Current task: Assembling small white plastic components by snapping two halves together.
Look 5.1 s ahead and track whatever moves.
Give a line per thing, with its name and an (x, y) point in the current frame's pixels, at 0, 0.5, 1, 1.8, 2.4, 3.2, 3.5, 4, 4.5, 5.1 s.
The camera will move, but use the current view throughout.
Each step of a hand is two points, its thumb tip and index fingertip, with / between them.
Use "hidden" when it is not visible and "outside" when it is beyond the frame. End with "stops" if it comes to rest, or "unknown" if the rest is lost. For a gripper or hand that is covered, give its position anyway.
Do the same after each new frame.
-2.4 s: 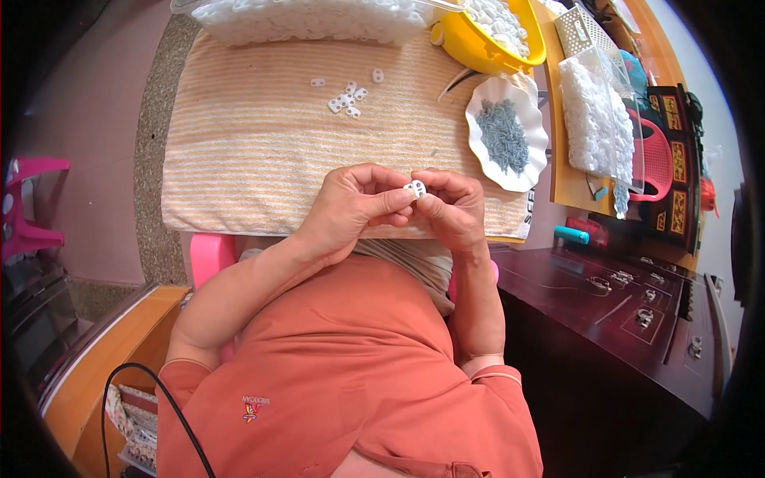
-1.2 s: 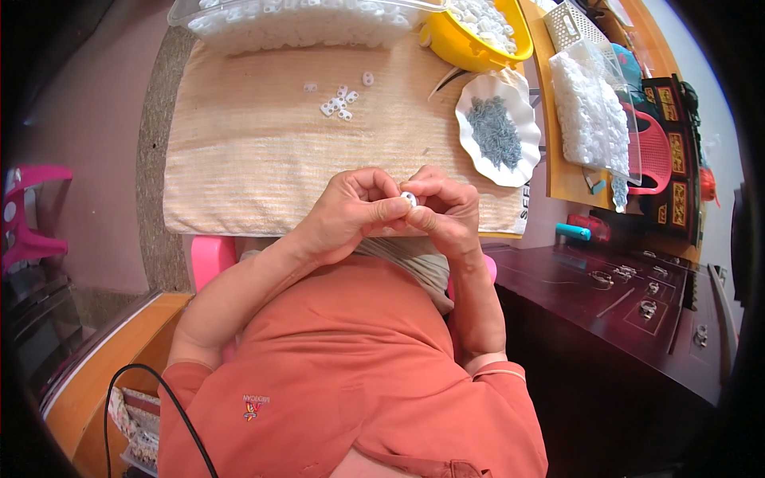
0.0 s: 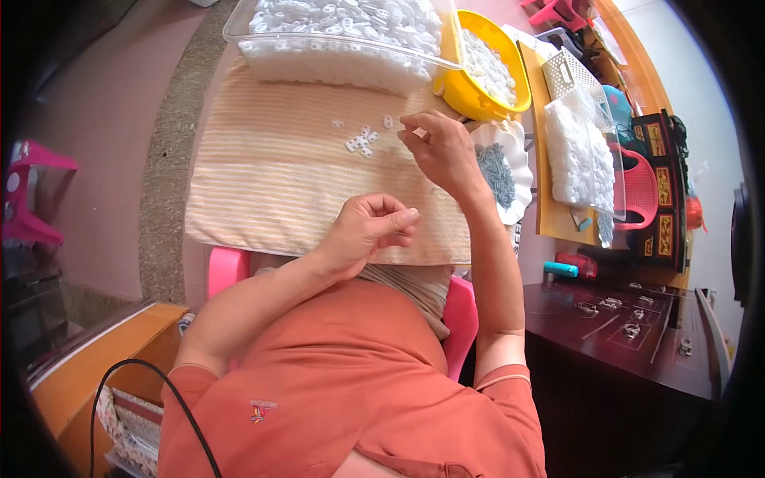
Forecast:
tiny metal spring: hidden hidden hidden (434, 191) (430, 191) (427, 188) (429, 203) (416, 212) stops
left hand: (408, 213)/(409, 217) (405, 208)/(406, 211) (388, 187)/(393, 191) (407, 213)/(415, 203) (402, 209)/(407, 202) stops
right hand: (411, 132)/(411, 120) (387, 138)/(386, 123) (392, 159)/(391, 151) (448, 208)/(451, 196) (436, 192)/(436, 191) (444, 203)/(439, 197) (434, 205)/(434, 197) (423, 215)/(421, 206) (418, 219)/(415, 209) (420, 219)/(417, 215)

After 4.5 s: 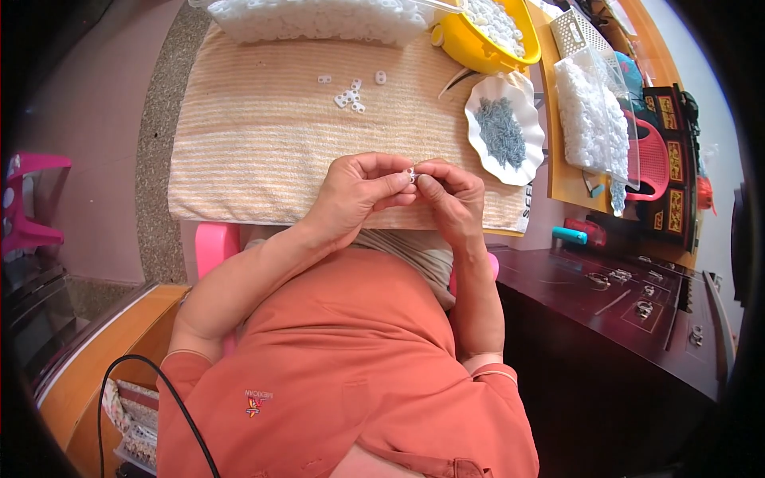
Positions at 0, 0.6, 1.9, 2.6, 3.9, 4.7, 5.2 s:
white oval plastic shell: (380, 78) (380, 78) (380, 78) (380, 78) (379, 75) (412, 111) (424, 154)
right hand: (420, 178)/(416, 168) (422, 179)/(418, 174) (418, 187)/(418, 185) (424, 186)/(422, 181) (388, 81)/(391, 68) (413, 121)/(410, 106) (425, 160)/(422, 140)

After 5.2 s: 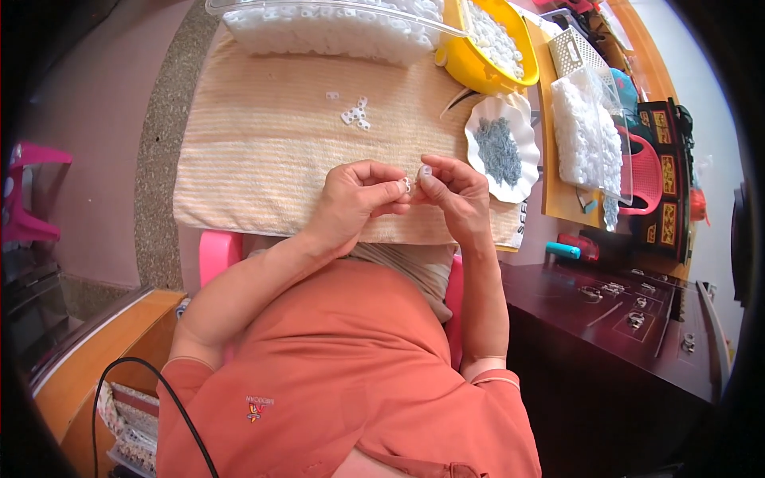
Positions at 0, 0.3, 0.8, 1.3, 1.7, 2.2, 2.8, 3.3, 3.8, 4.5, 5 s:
white oval plastic shell: (426, 172) (422, 180) (423, 185) (422, 188) (420, 190) (418, 193) (418, 193) (419, 192) (425, 196) (425, 196) hidden
small white plastic insert: (406, 185) (406, 187) (408, 188) (409, 192) (408, 194) (410, 194) (411, 198) (412, 197) (416, 201) (418, 199) hidden
left hand: (398, 183)/(402, 178) (399, 185)/(402, 179) (400, 188)/(403, 183) (403, 190)/(405, 185) (404, 192)/(405, 187) (405, 194)/(407, 188) (407, 195)/(408, 191) (404, 195)/(408, 190) (410, 200)/(406, 199) (412, 200)/(406, 200) (408, 189)/(411, 190)
right hand: (426, 178)/(423, 158) (421, 190)/(419, 167) (423, 195)/(420, 173) (423, 199)/(418, 176) unknown

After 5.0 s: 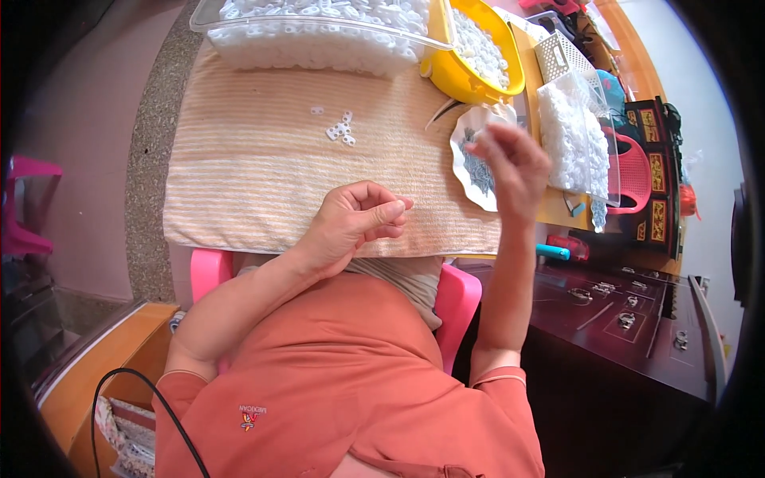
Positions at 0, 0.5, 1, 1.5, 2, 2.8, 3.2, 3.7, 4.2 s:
small cluster of white plastic pieces: (342, 129) (342, 129) (342, 129) (342, 129) (342, 129) (348, 140) (358, 155) (359, 160) (359, 166)
left hand: (395, 204)/(398, 205) (399, 208)/(401, 207) (399, 208)/(400, 207) (402, 213)/(403, 213) (402, 216)/(403, 215) (402, 213)/(404, 213) (402, 213)/(404, 210) (403, 214)/(404, 212) (407, 221)/(409, 216)
right hand: (481, 136)/(483, 126) (466, 123)/(460, 112) (449, 140)/(441, 130) (390, 134)/(390, 126) (356, 121)/(354, 113) (349, 149)/(349, 135) (358, 159)/(356, 149) (341, 154)/(336, 135) (359, 171)/(356, 157)

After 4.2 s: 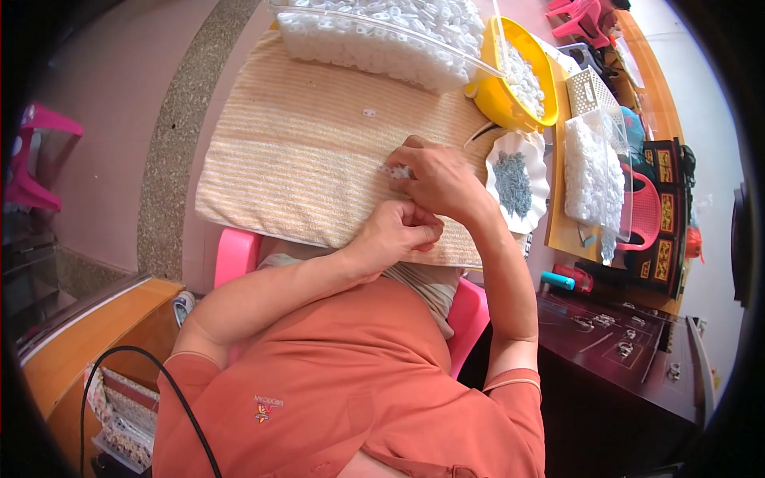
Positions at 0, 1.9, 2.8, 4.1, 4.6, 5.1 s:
small cluster of white plastic pieces: (399, 172) (290, 146) stops
handful of white plastic shells: hidden hidden hidden outside (408, 132) (414, 147)
left hand: (439, 231)/(441, 227) (442, 227)/(440, 228) (440, 226)/(439, 228) (432, 198)/(430, 200) (388, 159)/(380, 147) (390, 159)/(376, 143)
right hand: (400, 178)/(397, 163) (317, 136)/(312, 127) (383, 19)/outside outside (395, 149)/(405, 130) (406, 167)/(409, 144)

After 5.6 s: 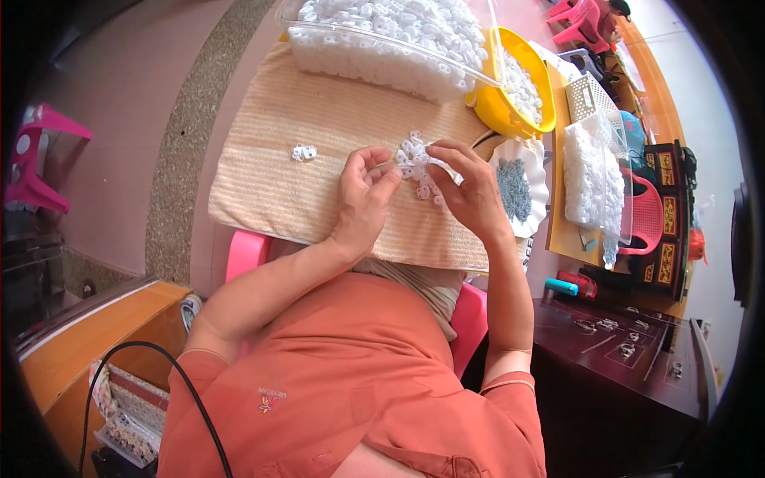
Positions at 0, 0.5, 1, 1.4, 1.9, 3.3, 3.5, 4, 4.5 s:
handful of white plastic shells: hidden hidden hidden (416, 19) outside (410, 151) (409, 153) (412, 159) (408, 166)
left hand: (396, 170)/(384, 152) (404, 179)/(397, 161) (411, 189)/(406, 171) (411, 187)/(407, 173) (412, 186)/(409, 175) (404, 176)/(399, 160) (400, 173)/(395, 158) (387, 161)/(376, 145) (375, 151)/(366, 136)
right hand: (434, 168)/(434, 152) (451, 40)/(452, 27) (387, 32)/(399, 1) (401, 18)/(410, 10) outside (417, 169)/(422, 153) (417, 170)/(423, 153) (413, 166)/(416, 145) (420, 166)/(414, 154)

